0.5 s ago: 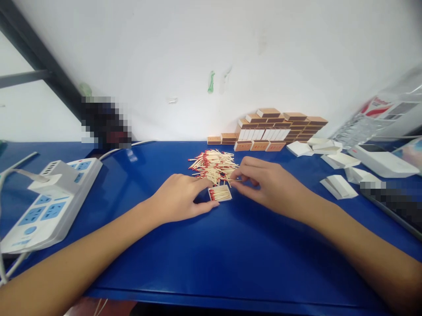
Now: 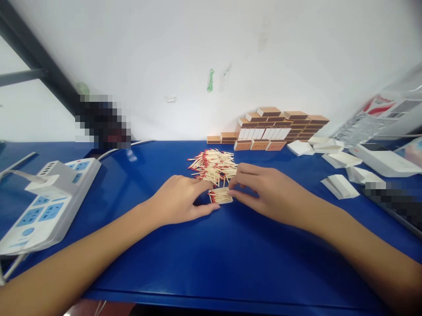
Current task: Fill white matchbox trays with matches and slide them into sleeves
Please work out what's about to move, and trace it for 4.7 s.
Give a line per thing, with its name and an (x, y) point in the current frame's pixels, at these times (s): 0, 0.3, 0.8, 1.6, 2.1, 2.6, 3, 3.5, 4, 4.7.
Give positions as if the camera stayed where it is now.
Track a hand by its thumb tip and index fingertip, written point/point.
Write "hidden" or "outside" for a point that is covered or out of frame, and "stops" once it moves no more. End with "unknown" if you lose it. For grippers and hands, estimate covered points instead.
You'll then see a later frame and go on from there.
left hand: (216, 205)/(211, 193) (217, 206)/(212, 192) (218, 208)/(210, 195) (217, 208)/(209, 196) (217, 208)/(210, 195) (217, 208)/(209, 196) (217, 208)/(208, 197) (219, 212)/(207, 203) (218, 210)/(209, 199) (217, 208)/(211, 196)
right hand: (233, 192)/(232, 192) (234, 193)/(237, 197) (230, 195)/(231, 198) (229, 192)/(230, 197) (232, 191)/(230, 194) (230, 191)/(231, 196) (225, 194)/(225, 198) (221, 201)/(226, 206) (228, 197)/(229, 201) (244, 169)/(244, 173)

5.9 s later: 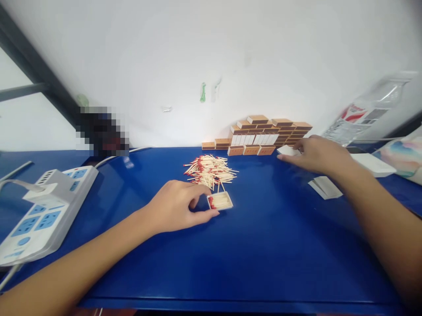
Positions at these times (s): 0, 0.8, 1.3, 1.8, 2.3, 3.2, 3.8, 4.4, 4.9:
white matchbox tray: (220, 201) (211, 186) (211, 180) (213, 182) (215, 180) (209, 194) hidden hidden hidden
orange-brown matchbox sleeve: (282, 121) (282, 120) (248, 152) (232, 172) (236, 175) (212, 191) (216, 171) (212, 160) (206, 140)
left hand: (214, 210)/(209, 198) (205, 197)/(202, 184) (207, 190)/(201, 177) (209, 193)/(206, 177) (210, 193)/(205, 176) (218, 212)/(215, 177) (206, 152)/(206, 149) (212, 167)/(212, 157) (209, 146)/(207, 138)
right hand: (282, 153)/(298, 152) (279, 117)/(290, 129) (258, 143)/(265, 155) (238, 167)/(251, 181) (240, 171)/(255, 185) (221, 200)/(207, 183) (241, 169)/(237, 169) (246, 169)/(244, 175) unknown

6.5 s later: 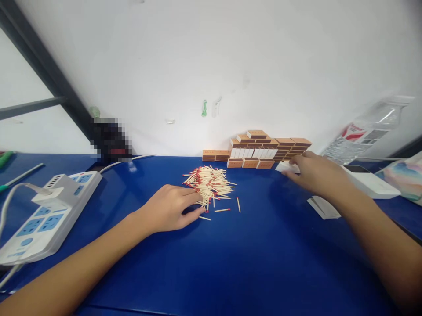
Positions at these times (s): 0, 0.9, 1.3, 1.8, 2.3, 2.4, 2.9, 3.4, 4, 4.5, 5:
white matchbox tray: (286, 168) (219, 233) (222, 236) (220, 228) (223, 235) (223, 230) (216, 211) (198, 184) (199, 184) (200, 188) (211, 207)
red-tipped matchstick: (239, 205) (238, 203) (238, 203) (220, 225) (222, 237) (221, 233) hidden hidden hidden hidden hidden
left hand: (202, 209)/(200, 206) (215, 251)/(212, 229) (214, 250)/(209, 230) (214, 241)/(209, 224) (216, 246)/(210, 229) (215, 243)/(210, 226) (211, 221)/(209, 207) (194, 192)/(189, 182) (195, 193)/(188, 184) (197, 197)/(191, 187) (206, 215)/(199, 206)
right hand: (285, 170)/(291, 166) (233, 243)/(226, 238) (237, 205)/(247, 208) (226, 220)/(229, 225) (222, 211)/(227, 215) (225, 204)/(228, 209) (224, 201)/(223, 203) (218, 201)/(205, 199) (215, 203)/(214, 204) (220, 197)/(221, 200) (216, 205)/(216, 203)

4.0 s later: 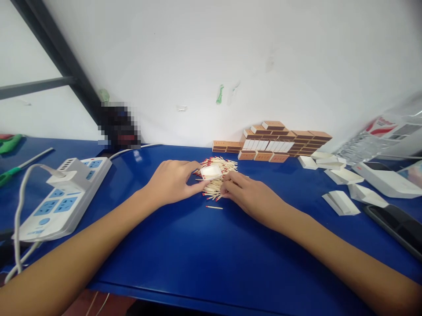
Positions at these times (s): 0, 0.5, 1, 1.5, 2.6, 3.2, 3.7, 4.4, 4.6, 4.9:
white matchbox tray: (211, 172) (213, 176) (223, 195) (222, 191) (223, 193) (227, 195) (216, 179) (215, 179) (218, 182) (222, 190)
left hand: (207, 181)/(199, 172) (209, 185)/(202, 175) (218, 203)/(210, 194) (216, 199)/(211, 188) (217, 201)/(212, 188) (219, 203)/(217, 189) (211, 185)/(205, 175) (211, 187)/(204, 179) (213, 190)/(205, 182) (216, 198)/(210, 189)
right hand: (226, 193)/(225, 193) (232, 187)/(233, 189) (229, 193)/(229, 192) (237, 196)/(238, 192) (244, 196)/(246, 201) (237, 186)/(236, 187) (222, 208)/(223, 211) (241, 187)/(242, 190) (240, 189)/(244, 195) (247, 186)/(249, 192)

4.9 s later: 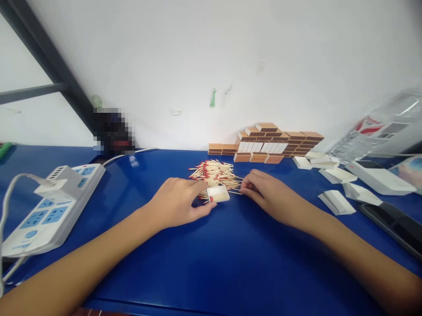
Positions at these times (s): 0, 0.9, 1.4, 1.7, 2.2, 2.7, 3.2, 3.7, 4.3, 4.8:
white matchbox tray: (218, 194) (221, 199) (216, 192) (220, 197) (225, 204) (224, 199) (227, 201) (227, 207) (229, 215) (232, 225)
left hand: (212, 203)/(206, 193) (215, 208)/(210, 195) (213, 200)/(206, 191) (214, 206)/(208, 196) (220, 211)/(215, 199) (219, 207)/(216, 193) (221, 209)/(219, 193) (223, 216)/(221, 199) (226, 227)/(218, 213) (225, 236)/(216, 220)
right hand: (243, 189)/(245, 194) (233, 194)/(234, 198) (236, 189)/(237, 190) (241, 187)/(243, 192) (231, 200)/(231, 202) (238, 200)/(242, 203) (238, 199)/(239, 201) (236, 204)/(238, 208) (232, 210)/(235, 215) (223, 194)/(227, 197)

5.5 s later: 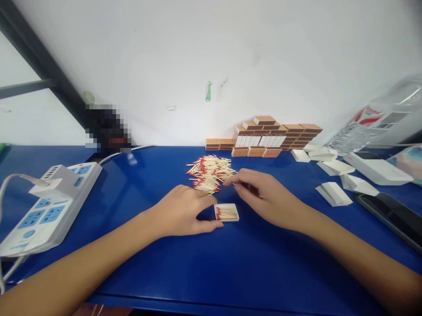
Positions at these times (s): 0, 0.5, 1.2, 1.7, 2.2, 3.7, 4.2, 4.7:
white matchbox tray: (226, 212) (218, 191) (196, 163) (199, 166) (216, 189) (221, 195) (220, 191) (222, 194)
small bunch of red-tipped matches: hidden hidden hidden (206, 187) (235, 176) (225, 186) (223, 187) (223, 193)
left hand: (220, 223)/(212, 210) (211, 199)/(207, 187) (191, 173)/(184, 164) (193, 175)/(186, 167) (210, 198)/(204, 187) (216, 203)/(215, 190) (215, 200)/(212, 187) (217, 202)/(216, 186)
right hand: (237, 186)/(225, 187) (230, 187)/(225, 188) (204, 192)/(213, 190) (210, 187)/(215, 191) (230, 175)/(236, 181) (220, 187)/(226, 191) (225, 186)/(226, 189) (236, 186)/(233, 187)

